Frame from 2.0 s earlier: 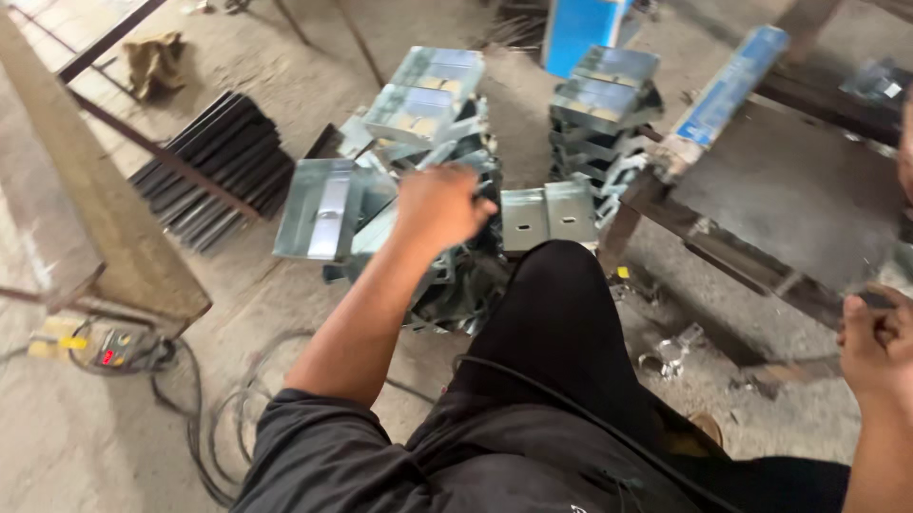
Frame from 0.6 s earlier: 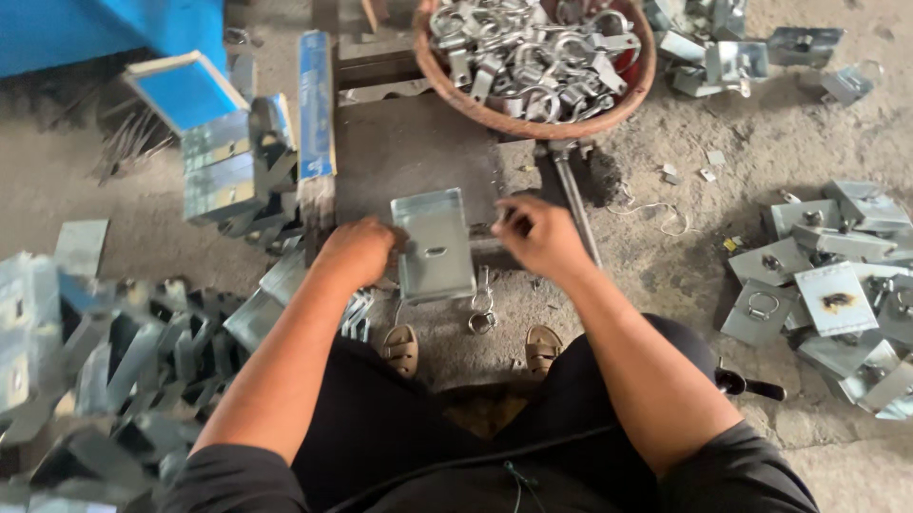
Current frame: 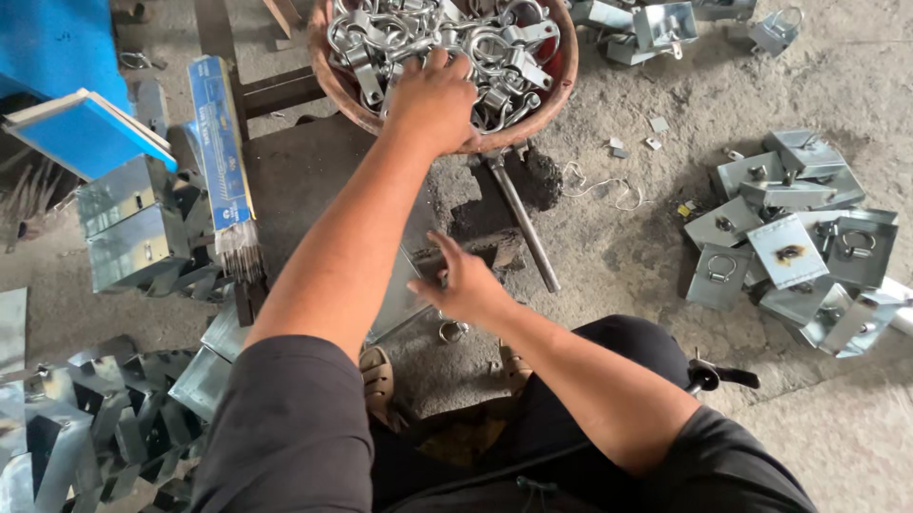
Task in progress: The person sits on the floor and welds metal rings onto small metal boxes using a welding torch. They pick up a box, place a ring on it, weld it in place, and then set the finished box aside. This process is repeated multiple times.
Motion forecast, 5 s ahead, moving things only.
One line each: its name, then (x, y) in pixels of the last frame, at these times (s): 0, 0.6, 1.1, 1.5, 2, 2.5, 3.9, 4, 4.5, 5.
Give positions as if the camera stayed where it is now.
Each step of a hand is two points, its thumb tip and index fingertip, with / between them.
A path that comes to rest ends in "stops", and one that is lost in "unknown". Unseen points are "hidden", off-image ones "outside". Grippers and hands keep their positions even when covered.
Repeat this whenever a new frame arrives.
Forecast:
metal ring with strap: hidden (371, 244) (346, 233) (357, 218) (354, 299) hidden hidden hidden hidden hidden
metal ring with strap: hidden hidden hidden hidden hidden hidden (336, 235) (348, 237) (345, 252) (354, 243)
ball-peen hammer: (519, 214) (519, 214) (495, 172) (465, 190) (497, 178) (498, 188) (491, 179) (493, 180) (452, 213) (504, 273)
left hand: (467, 139)/(457, 108) (350, 218)/(355, 215) (335, 204)/(332, 200) (345, 188)/(343, 188) (348, 265)/(357, 274) (467, 116)/(441, 76) (321, 209)/(328, 206) (334, 213)/(337, 208) (334, 224)/(329, 218) (340, 216)/(342, 213)
right hand: (417, 286)/(437, 228) (451, 229)/(477, 168) (514, 216)/(524, 179) (488, 240)/(501, 210) (523, 223)/(532, 191) (519, 230)/(528, 198) (511, 224)/(523, 195) (511, 224)/(523, 193) (477, 260)/(491, 228) (557, 306)/(572, 259)

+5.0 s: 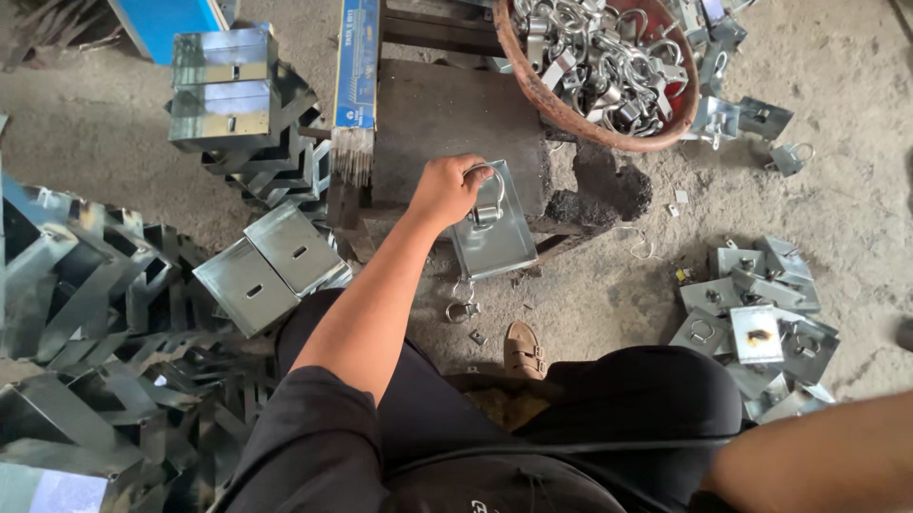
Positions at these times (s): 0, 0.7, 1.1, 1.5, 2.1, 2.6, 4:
slotted metal box: (492, 222) (492, 222) (492, 222) (499, 216) (495, 173) (505, 175) (466, 175)
ball-peen hammer: (685, 256) (844, 408) (559, 269) (696, 263) outside (823, 164) (651, 218)
small square metal washer: hidden hidden hidden hidden (514, 181) (514, 181) (456, 162)
left hand: (489, 169)/(486, 168) (491, 168)/(487, 166) (491, 167)/(483, 161) (478, 171)/(475, 161) (467, 156)/(474, 158) (474, 149)/(479, 154) (456, 152)/(457, 147)
right hand: (774, 277)/(794, 245) (844, 390)/(799, 337) (558, 305)/(563, 309) (631, 288)/(626, 293) (664, 247)/(696, 217) (597, 248)/(615, 213) (598, 244)/(617, 222)

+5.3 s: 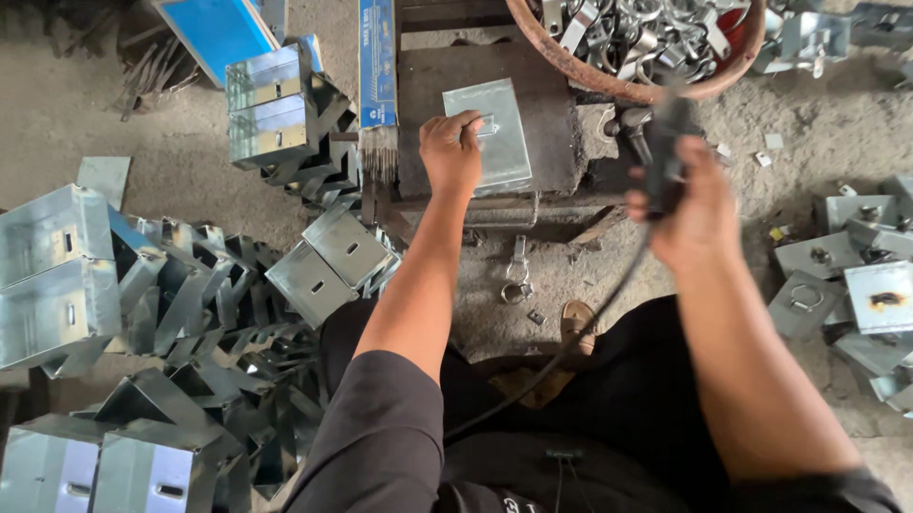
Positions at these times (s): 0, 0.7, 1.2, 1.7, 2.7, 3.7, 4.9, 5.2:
slotted metal box: (488, 135) (488, 135) (488, 135) (488, 135) (488, 135) (535, 149) (535, 158) (535, 158)
welding electrode holder with cable: (666, 154) (536, 172) (529, 173) (531, 180) (609, 164) (665, 179) (583, 188) (580, 189)
left hand: (476, 125)/(474, 116) (474, 128)/(472, 120) (466, 132)/(471, 119) (468, 130)/(471, 121) (533, 197)/(452, 167) (511, 198)/(474, 137) (374, 169)/(365, 177) (394, 207)/(381, 212)
right hand: (685, 149)/(663, 150) (507, 211)/(546, 177) (503, 212)/(540, 174) (504, 211)/(542, 174) (604, 160)/(606, 142) (640, 180)/(646, 159) (556, 218)/(573, 184) (556, 220)/(571, 186)

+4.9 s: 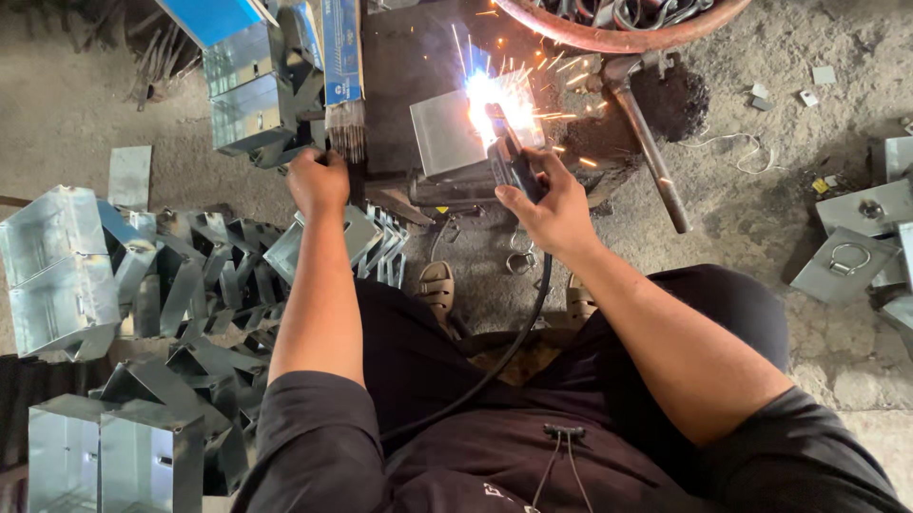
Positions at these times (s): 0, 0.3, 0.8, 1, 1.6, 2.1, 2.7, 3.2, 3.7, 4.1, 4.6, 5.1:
welding electrode holder with cable: (512, 160) (510, 160) (510, 167) (545, 153) (601, 253) (612, 257) (606, 263) (644, 251) (627, 339) (477, 369) (469, 315) (481, 328)
welding rod: hidden (343, 159) (351, 221) (308, 224) (395, 328) (400, 321) (440, 320) (485, 251) (500, 220) (416, 251) (415, 210) (424, 213)
left hand: (333, 149)/(326, 158) (351, 187)/(342, 193) (370, 300)/(351, 301) (278, 300)/(270, 299) (381, 286)/(397, 279) (417, 310)/(419, 293) (463, 314)/(468, 299) (405, 289)/(408, 273) (421, 187)/(402, 167) (378, 156)/(374, 151) stops
right hand: (499, 192)/(524, 154) (499, 194)/(523, 156) (498, 197)/(520, 156) (537, 153)/(555, 136) (597, 262)/(612, 224) (600, 279)/(620, 222) (597, 291)/(608, 239) (629, 301)/(635, 219) (579, 393)/(622, 299) (478, 384)/(465, 335) (469, 344)/(461, 271) (481, 350)/(474, 281)

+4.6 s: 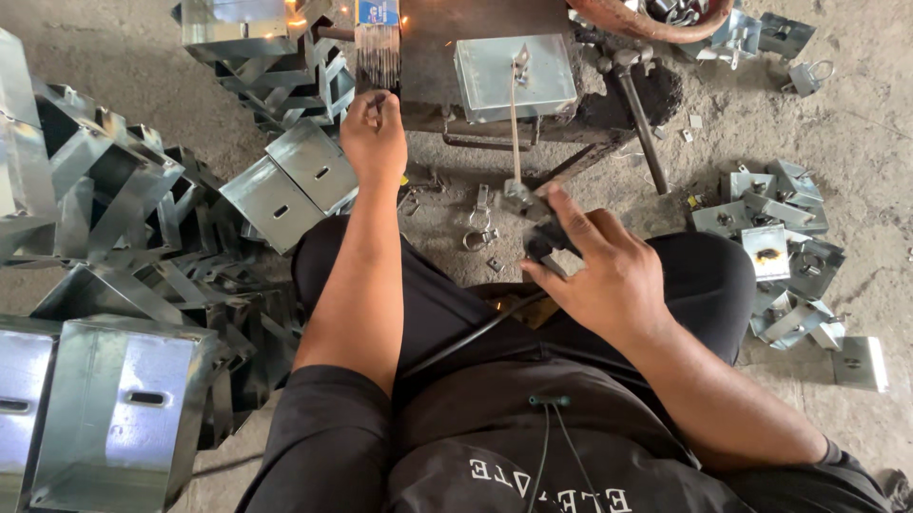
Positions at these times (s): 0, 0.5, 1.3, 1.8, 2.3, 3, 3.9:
welding electrode holder with cable: (546, 232) (552, 246) (620, 206) (556, 265) (561, 252) (561, 257) (564, 240)
welding rod: (515, 125) (517, 131) (578, 127) (508, 156) (520, 137) (515, 141) (523, 144)
left hand: (391, 97)/(389, 97) (393, 96)/(391, 97) (389, 96)/(388, 97) (385, 97)/(379, 93) (380, 96)/(369, 90) stops
right hand: (528, 267)/(559, 184) (537, 275)/(564, 196) (568, 245)/(618, 185) (539, 279)/(562, 215) (542, 270)/(570, 210) (544, 274)/(575, 212) (547, 266)/(576, 203)

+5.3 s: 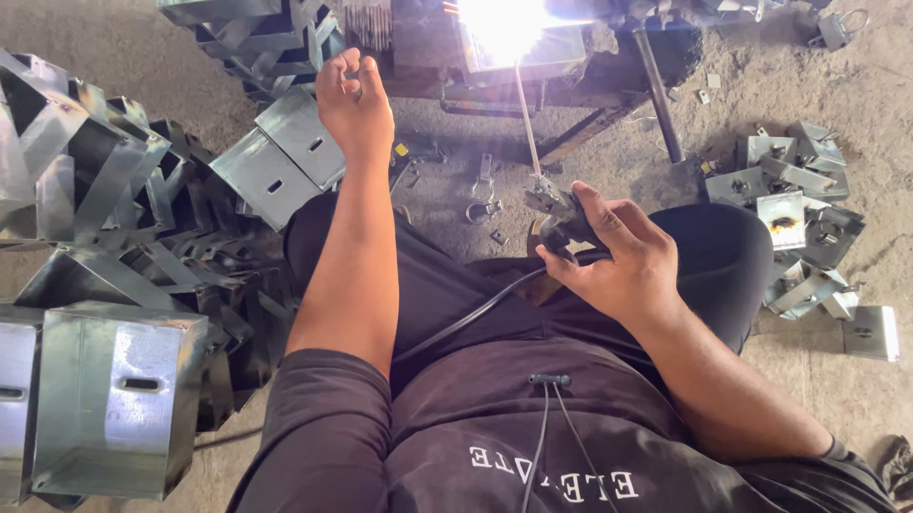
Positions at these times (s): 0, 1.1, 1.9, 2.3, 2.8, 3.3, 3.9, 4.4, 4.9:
slotted metal box: (522, 34) (522, 34) (522, 34) (522, 34) (522, 34) (505, 67) (861, 206) (861, 206) hidden
welding electrode holder with cable: (565, 221) (572, 226) (577, 213) (812, 167) (770, 298) (714, 312) (726, 285) hidden hidden
welding rod: (526, 114) (525, 110) (536, 106) (843, 48) hidden hidden hidden hidden hidden
left hand: (366, 63)/(356, 56) (364, 61)/(352, 55) (364, 61)/(354, 58) (383, 63)/(340, 30) (479, 128)/outside (527, 130)/(553, 50) (718, 234)/(758, 179) (335, 245)/(307, 205) (142, 346)/(90, 376)
right hand: (546, 248)/(577, 185) (546, 245)/(583, 177) (551, 239)/(596, 166) (837, 169)/(811, 143) (791, 281)/(753, 275) (741, 302)/(728, 331) (800, 278)/(788, 296) (749, 114)/(746, 127) unknown

